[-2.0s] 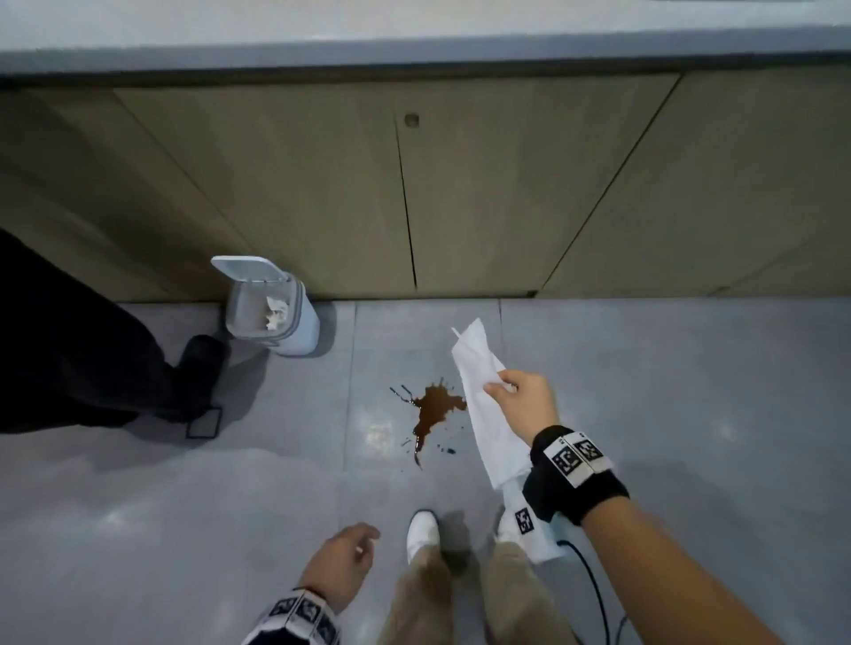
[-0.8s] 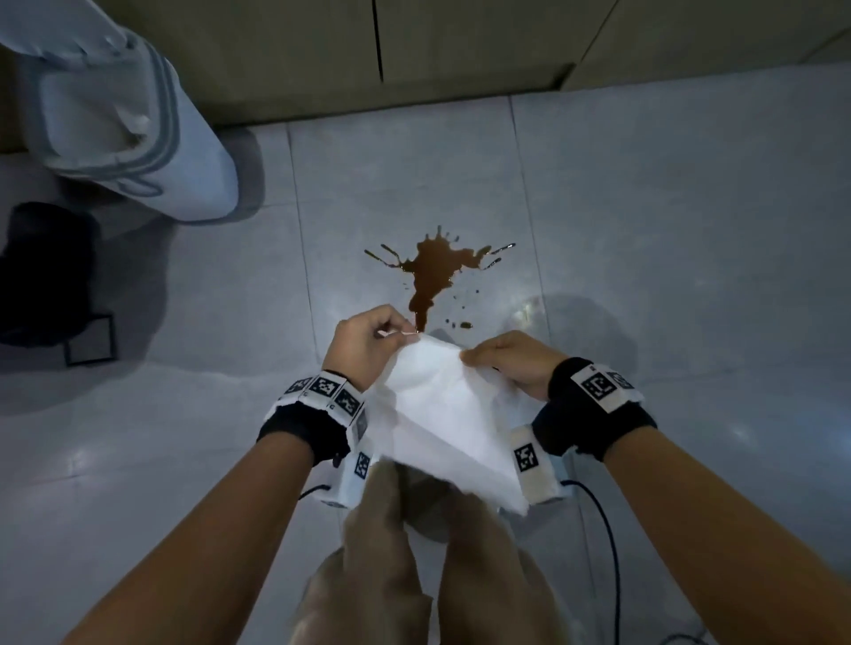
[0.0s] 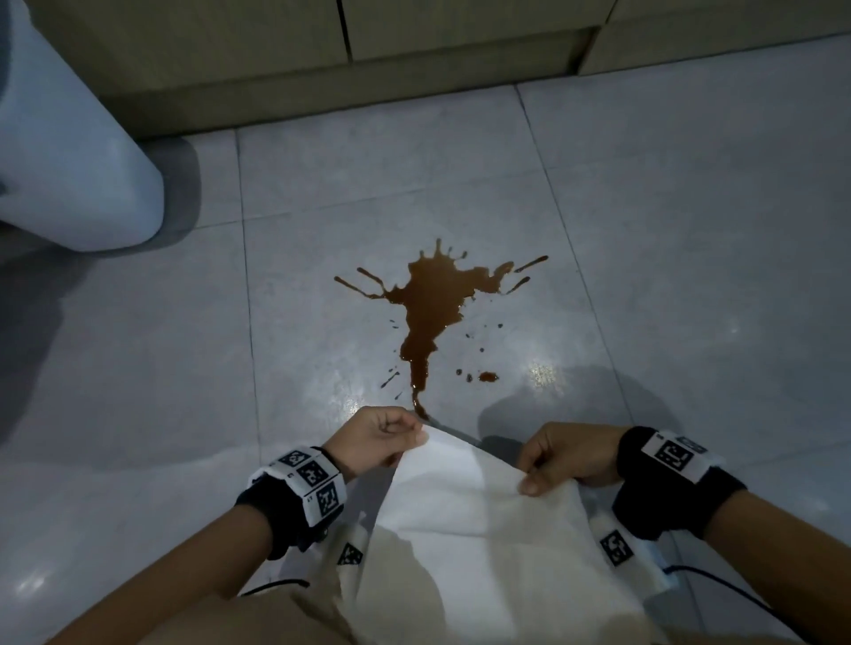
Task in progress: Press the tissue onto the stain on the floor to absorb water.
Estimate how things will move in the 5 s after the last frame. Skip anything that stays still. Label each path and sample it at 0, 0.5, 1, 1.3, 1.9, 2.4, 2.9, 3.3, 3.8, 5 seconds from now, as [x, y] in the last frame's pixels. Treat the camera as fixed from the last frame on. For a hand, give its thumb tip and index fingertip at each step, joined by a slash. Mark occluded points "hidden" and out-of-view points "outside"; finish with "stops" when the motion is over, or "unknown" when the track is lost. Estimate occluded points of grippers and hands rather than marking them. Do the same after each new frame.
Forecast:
white paper tissue: [472, 532] [449, 441] [442, 382] [445, 375] [426, 364] [427, 349] [424, 336] [421, 392] [421, 392] [435, 369]
white paper tissue: hidden [548, 568] [540, 557] [533, 530] [516, 436] [507, 408] [488, 391] [480, 332] [459, 292] [464, 284]
left hand: [424, 436]/[424, 438] [371, 348]/[371, 349] [358, 329]/[358, 329] [366, 336]/[362, 324] [372, 347]/[364, 331] [380, 299]/[377, 300] [375, 300]/[367, 287] [441, 341]/[430, 356] [398, 307]/[390, 310] [460, 328]/[454, 286]
right hand: [524, 495]/[519, 494] [537, 482]/[525, 476] [550, 506]/[535, 503] [543, 465]/[520, 462] [510, 388]/[493, 393] [509, 386]/[491, 394] [503, 371]/[486, 377] [497, 303]/[476, 300] [512, 256]/[497, 253] [449, 306]/[463, 270]

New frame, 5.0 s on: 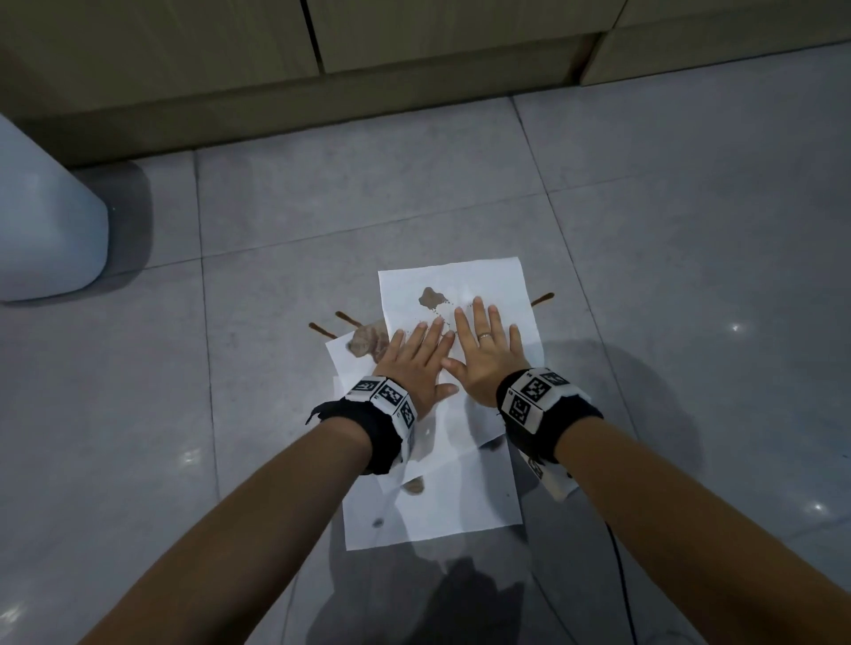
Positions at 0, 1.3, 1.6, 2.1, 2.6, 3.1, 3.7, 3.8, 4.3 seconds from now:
white paper tissue: [428, 446] [418, 456] [417, 457] [404, 450] [402, 446] [396, 450] [398, 455] [398, 457] [401, 434]
left hand: [456, 380]/[448, 329] [434, 434]/[425, 368] [436, 425]/[419, 363] unknown
right hand: [442, 356]/[458, 310] [433, 413]/[455, 355] [423, 421]/[441, 365] [386, 406]/[401, 356] [374, 389]/[391, 346] [355, 400]/[366, 353] [322, 397]/[335, 347] [319, 396]/[334, 351] [366, 348]/[395, 313]

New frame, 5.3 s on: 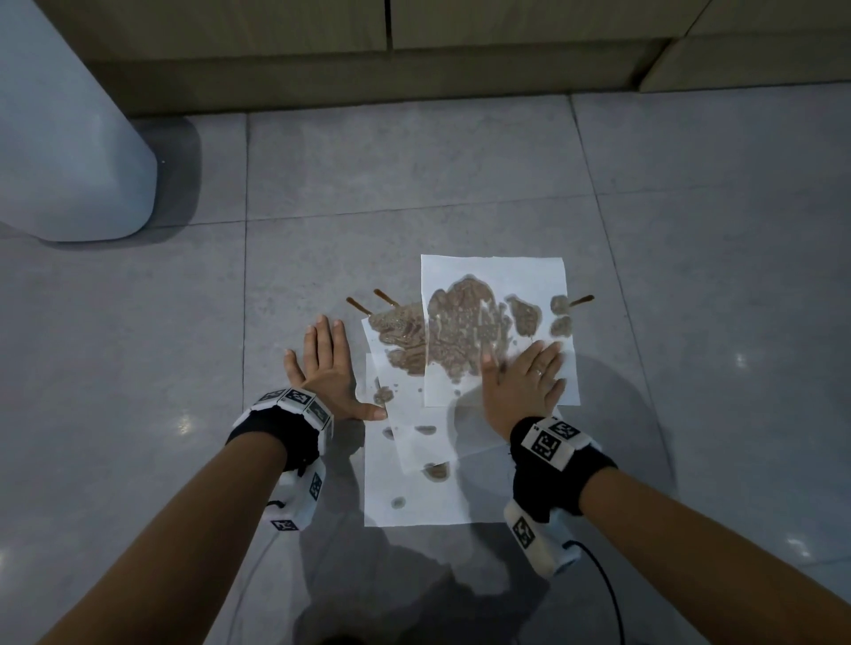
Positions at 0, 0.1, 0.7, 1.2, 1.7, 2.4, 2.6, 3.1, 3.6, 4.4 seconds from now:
right hand: [484, 356]/[540, 343] [478, 365]/[533, 347] [460, 375]/[498, 338] [382, 441]/[405, 384] [350, 405]/[378, 369] [369, 406]/[385, 348] [402, 441]/[428, 378] [398, 496]/[421, 444] [388, 478]/[411, 423] [392, 551]/[407, 481]

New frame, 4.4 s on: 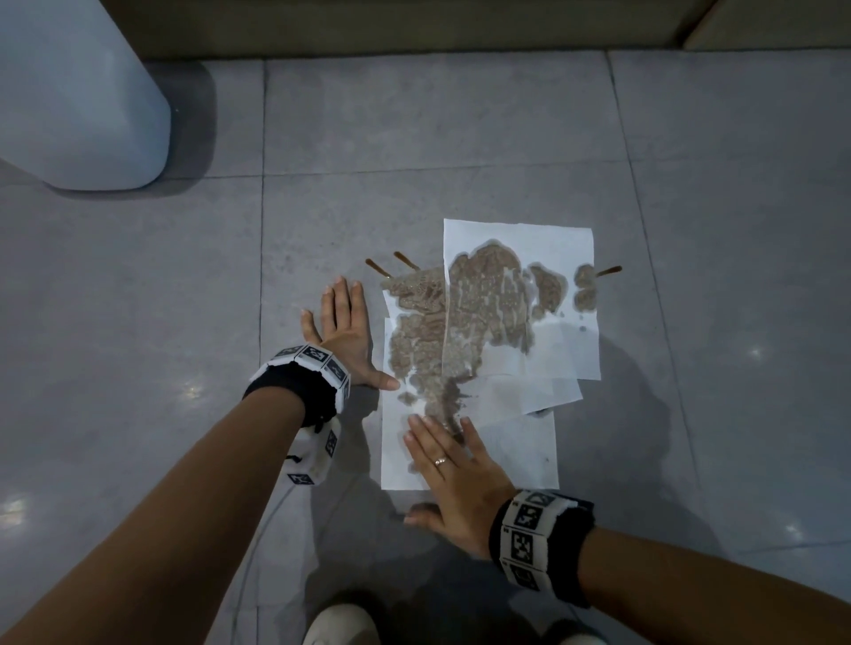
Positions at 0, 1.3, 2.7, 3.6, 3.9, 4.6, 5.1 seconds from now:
right hand: [407, 511]/[422, 446] [431, 520]/[435, 453] [459, 386]/[502, 341] [440, 438]/[470, 373] [454, 390]/[500, 340] [516, 305]/[562, 284] [532, 263]/[570, 248]

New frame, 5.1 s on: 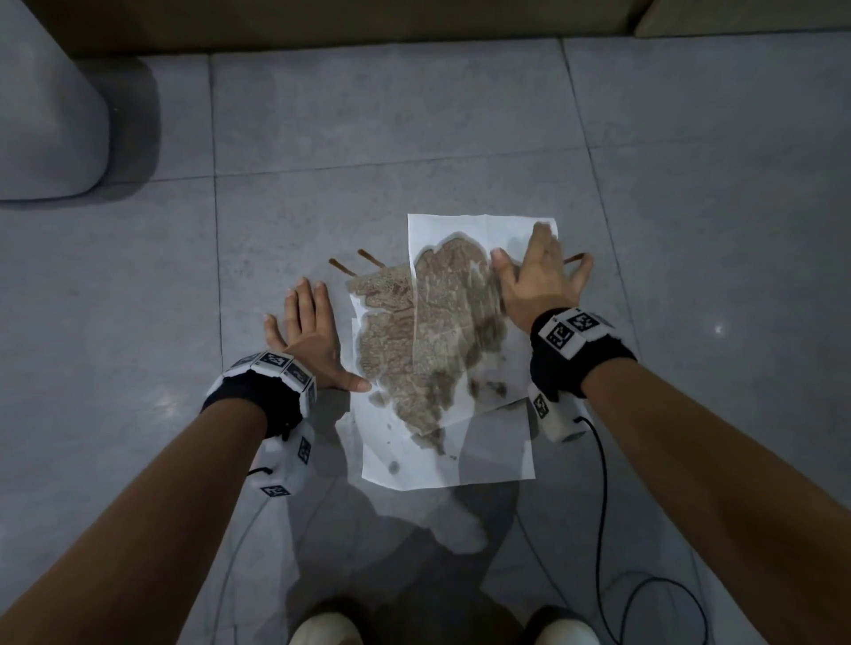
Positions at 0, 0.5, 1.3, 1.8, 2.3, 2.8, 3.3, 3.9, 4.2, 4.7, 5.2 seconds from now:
white paper tissue: [412, 388] [412, 387] [412, 385] [412, 386] [414, 383] [411, 380] [414, 383] [413, 382] [413, 380] [408, 363] [402, 372]
left hand: [380, 388]/[319, 283] [390, 390]/[323, 282] [382, 391]/[320, 283] [378, 389]/[320, 282] [378, 390]/[319, 283] [381, 383]/[319, 283] [390, 375]/[320, 283] [369, 327]/[320, 282] [366, 324]/[320, 283] stops
right hand: [497, 256]/[534, 238] [450, 364]/[490, 296] [436, 403]/[483, 351] [420, 443]/[448, 377] [362, 506]/[388, 450] [407, 467]/[414, 387] [405, 510]/[378, 467] [401, 475]/[383, 440] [391, 464]/[373, 405] [395, 410]/[379, 395] [416, 406]/[401, 366]

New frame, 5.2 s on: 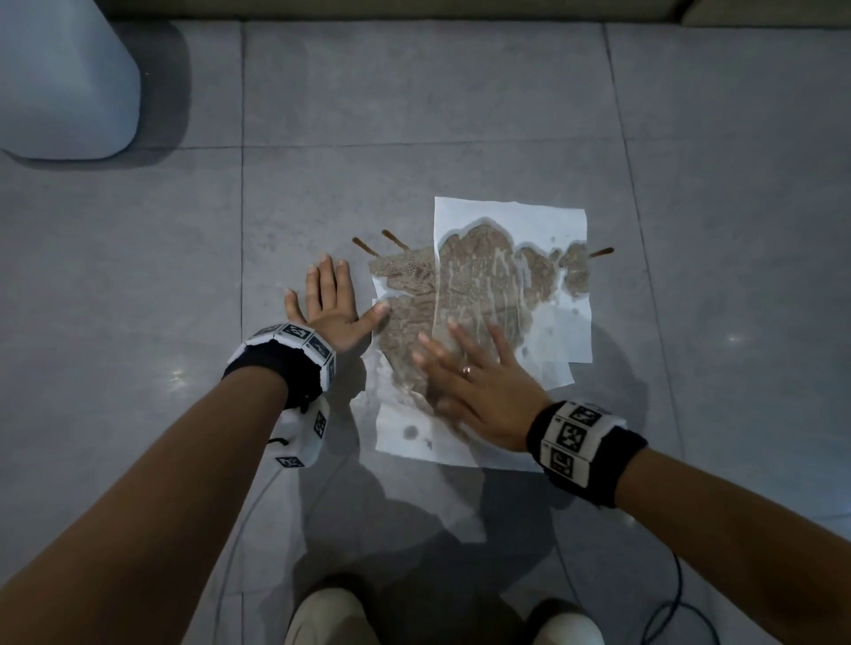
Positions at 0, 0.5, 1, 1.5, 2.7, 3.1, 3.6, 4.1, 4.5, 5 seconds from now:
white paper tissue: [419, 356] [418, 351] [412, 343] [412, 342] [413, 345] [414, 343] [414, 343] [412, 340] [415, 337] [414, 316]
white paper tissue: [512, 281] [512, 281] [512, 281] [512, 281] [507, 278] [502, 274] [501, 276] [498, 275] stops
right hand: [434, 390]/[420, 349] [457, 420]/[426, 403] [472, 398]/[430, 381] [511, 408]/[463, 391] [481, 399]/[513, 354] [472, 366]/[525, 317] [474, 349]/[541, 299] [470, 344]/[515, 298] [432, 376]/[500, 298] [467, 348]/[470, 316]

